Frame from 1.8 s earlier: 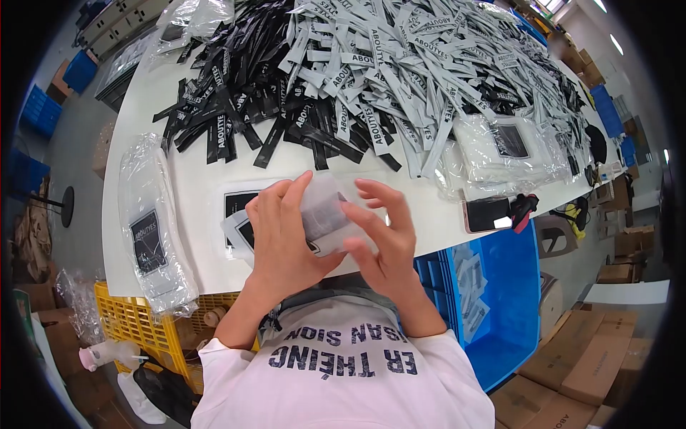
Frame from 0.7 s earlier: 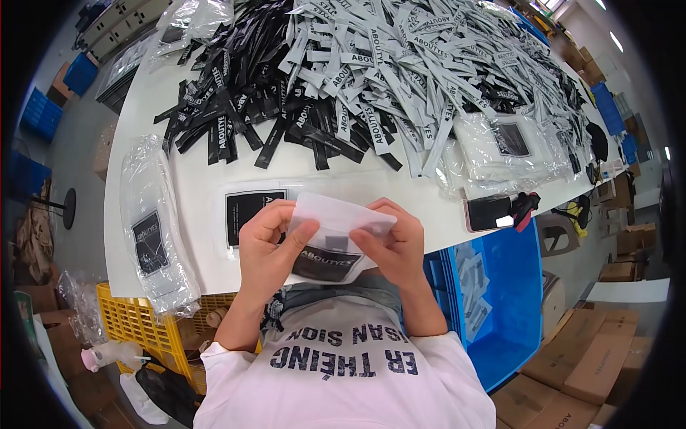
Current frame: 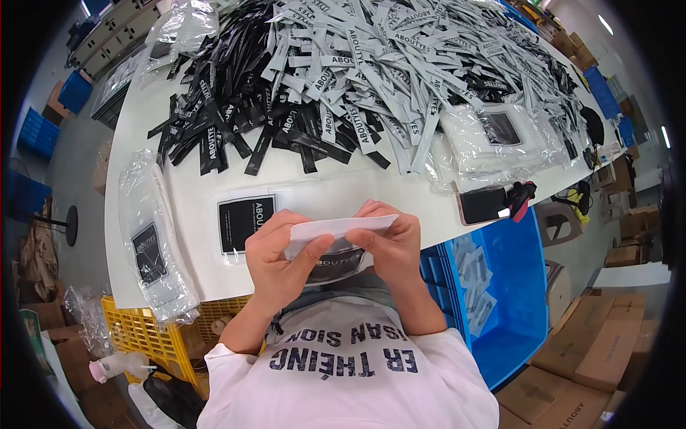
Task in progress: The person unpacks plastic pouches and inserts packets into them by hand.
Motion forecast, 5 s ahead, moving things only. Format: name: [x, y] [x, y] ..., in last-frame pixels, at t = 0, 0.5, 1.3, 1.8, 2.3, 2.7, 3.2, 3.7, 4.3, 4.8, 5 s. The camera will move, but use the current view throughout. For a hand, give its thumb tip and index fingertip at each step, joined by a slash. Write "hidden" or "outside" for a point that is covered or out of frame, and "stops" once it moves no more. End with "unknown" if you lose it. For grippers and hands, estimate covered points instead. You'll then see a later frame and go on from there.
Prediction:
frosted pouch with black label: [338, 247] [458, 248] hidden hidden [469, 250] stops
frosted pouch with black label: [281, 206] [281, 206] [281, 206] [281, 206] [318, 211] [314, 216] [296, 217] [265, 202] [301, 224] [305, 227] [305, 232]
black and grey stick packets: hidden hidden [367, 119] [427, 177] [423, 205] [384, 244] [352, 243] [349, 224] [372, 237] [391, 241] [365, 224]
left hand: [327, 239]/[323, 229] [315, 217]/[325, 203] [280, 217]/[285, 205] [326, 211]/[301, 183] [300, 206]/[297, 215] [306, 207]/[300, 219] [315, 208]/[302, 202] [319, 226]/[303, 227] [337, 257]/[322, 194] [322, 254]/[307, 182] [328, 260]/[320, 190]
right hand: [350, 237]/[351, 229] [494, 205]/[481, 209] [371, 134]/[377, 125] [426, 152]/[424, 159] [419, 191]/[414, 208] [357, 221]/[371, 231] [320, 230]/[337, 227] [328, 228]/[320, 207] [355, 226]/[353, 221] [389, 239]/[401, 225] [352, 227]/[384, 191]

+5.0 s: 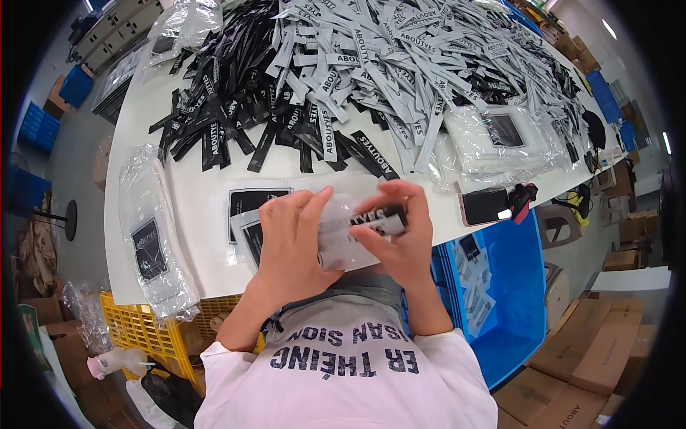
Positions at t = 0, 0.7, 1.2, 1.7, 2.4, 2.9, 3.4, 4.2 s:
frosted pouch with black label: [311, 231] [325, 224] [331, 245] [340, 249] [481, 277] [472, 281] stops
black and grey stick packets: [370, 223] [328, 223] [334, 243] hidden hidden hidden hidden hidden
black and grey stick packets: hidden hidden hidden hidden hidden [367, 145] [331, 115] [434, 182]
left hand: [331, 258]/[326, 188] [322, 232]/[304, 189] [311, 226]/[311, 216] [340, 242]/[338, 231] [364, 236]/[373, 223] [342, 242]/[350, 233] [313, 227]/[319, 219] [353, 205]/[339, 173]
right hand: [357, 226]/[390, 191] [342, 237]/[339, 212] [357, 231]/[359, 218] [348, 240]/[351, 233] [509, 219]/[502, 226] [372, 150]/[374, 138] [322, 129]/[338, 114] [425, 173]/[416, 176]

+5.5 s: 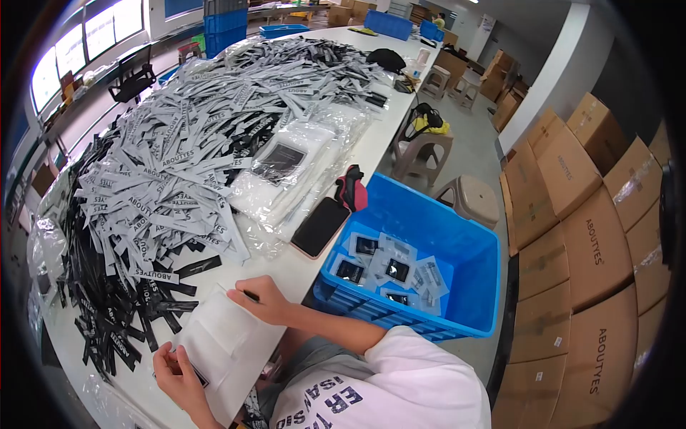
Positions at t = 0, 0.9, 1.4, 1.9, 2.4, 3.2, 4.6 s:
frosted pouch with black label: [214, 341] [205, 349] [209, 359] [219, 356] [224, 353] [232, 350] [237, 360]
black and grey stick packets: [250, 295] [232, 334] [218, 346] [222, 320] [208, 334] hidden hidden
left hand: [179, 348]/[170, 345] [193, 353]/[197, 363] [205, 362]/[202, 377] [228, 370]/[162, 336] [228, 369]/[165, 337] [179, 364]/[176, 357] [203, 362]/[198, 362]
right hand: [231, 293]/[251, 300] [214, 341]/[225, 331] [210, 350]/[196, 339] [210, 311]/[213, 313] [206, 343]/[199, 305] [211, 358]/[198, 348] [215, 356]/[212, 351]

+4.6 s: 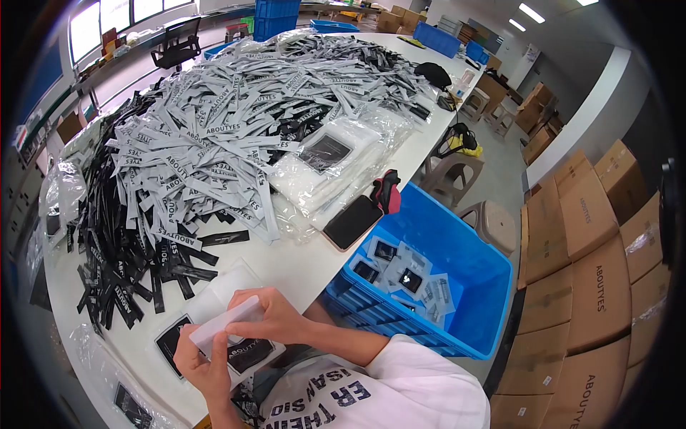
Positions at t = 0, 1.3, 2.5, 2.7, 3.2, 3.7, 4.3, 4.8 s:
frosted pouch with black label: [193, 327] [193, 327] [193, 327] [224, 316] [209, 333] [221, 330] stops
black and grey stick packets: hidden [209, 234] [280, 268] [282, 274] [239, 315] [244, 309] [243, 320] [210, 310]
left hand: [219, 331]/[213, 330] [186, 341]/[192, 331] [211, 309]/[195, 305] [200, 318]/[205, 324] [222, 325]/[217, 340] [241, 339]/[191, 303] [242, 344]/[184, 298] [243, 341]/[185, 299]
right hand: [232, 327]/[230, 322] [218, 238]/[216, 229] [268, 257]/[277, 273] [265, 269]/[275, 286] [228, 326]/[219, 312] [231, 309]/[231, 304] [242, 319]/[236, 302] [225, 308]/[219, 287]

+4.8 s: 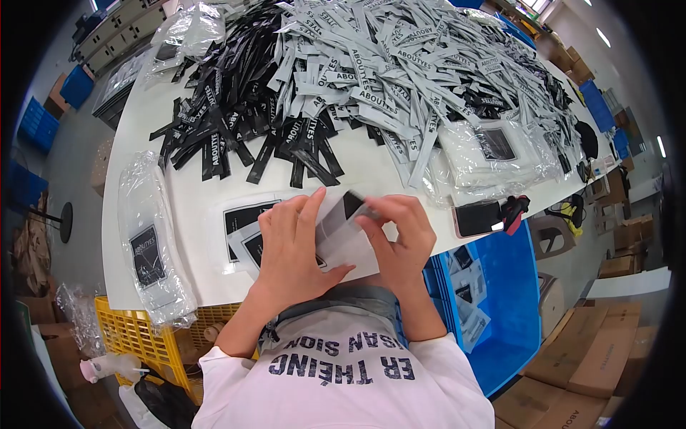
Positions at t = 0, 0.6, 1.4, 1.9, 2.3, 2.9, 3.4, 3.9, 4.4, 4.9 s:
frosted pouch with black label: [311, 234] [324, 259] [410, 281] [451, 255] hidden hidden hidden hidden hidden hidden
black and grey stick packets: hidden hidden hidden hidden hidden [341, 137] [423, 207] hidden hidden hidden
left hand: [342, 265]/[324, 191] [306, 227]/[306, 218] [345, 246]/[337, 243] [356, 239]/[365, 234] [341, 244]/[350, 234] [293, 225]/[298, 215] [336, 214]/[310, 197] [314, 210]/[305, 223] [326, 223]/[312, 235] [312, 227]/[308, 237]
right hand: [355, 224]/[369, 201] [350, 251]/[341, 232] [363, 256]/[366, 249] [469, 232]/[457, 239] [406, 137]/[411, 125] [349, 152]/[353, 138] [417, 179]/[408, 195] [356, 231]/[369, 226] [335, 252]/[335, 219] [329, 245]/[339, 225]

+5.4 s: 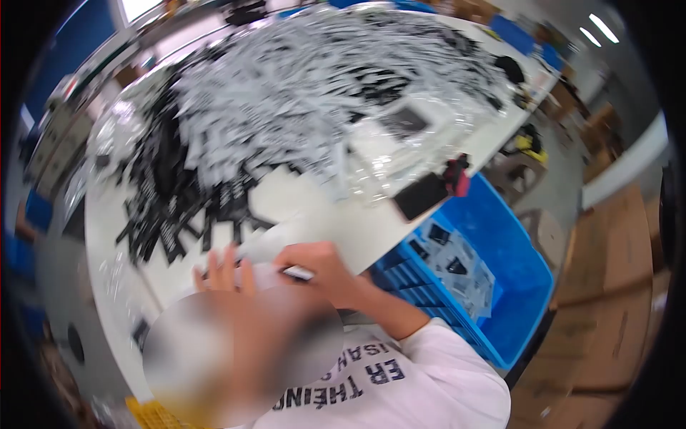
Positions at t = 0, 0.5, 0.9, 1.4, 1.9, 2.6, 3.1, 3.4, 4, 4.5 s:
frosted pouch with black label: [263, 268] [257, 275] [259, 276] [266, 279] [280, 293] [302, 276] [430, 249] hidden hidden hidden
black and grey stick packets: [298, 273] [312, 270] [293, 252] hidden hidden hidden hidden hidden hidden hidden
black and grey stick packets: hidden hidden hidden hidden hidden hidden hidden hidden [337, 149] [332, 187]
left hand: [299, 300]/[251, 260] [296, 298]/[241, 237] [301, 296]/[248, 237] [259, 280]/[243, 257] [256, 278]/[253, 273] [271, 275]/[272, 269] [283, 268]/[291, 257] [286, 273]/[291, 261] [246, 275]/[249, 265] [288, 262]/[256, 237]
right hand: [281, 275]/[279, 266] [308, 264]/[309, 251] [285, 257]/[294, 228] [286, 283]/[275, 265] [290, 275]/[293, 272] [313, 265]/[307, 263] [440, 201]/[436, 210] [329, 199]/[333, 197] [339, 156]/[338, 141] [316, 184]/[325, 183]

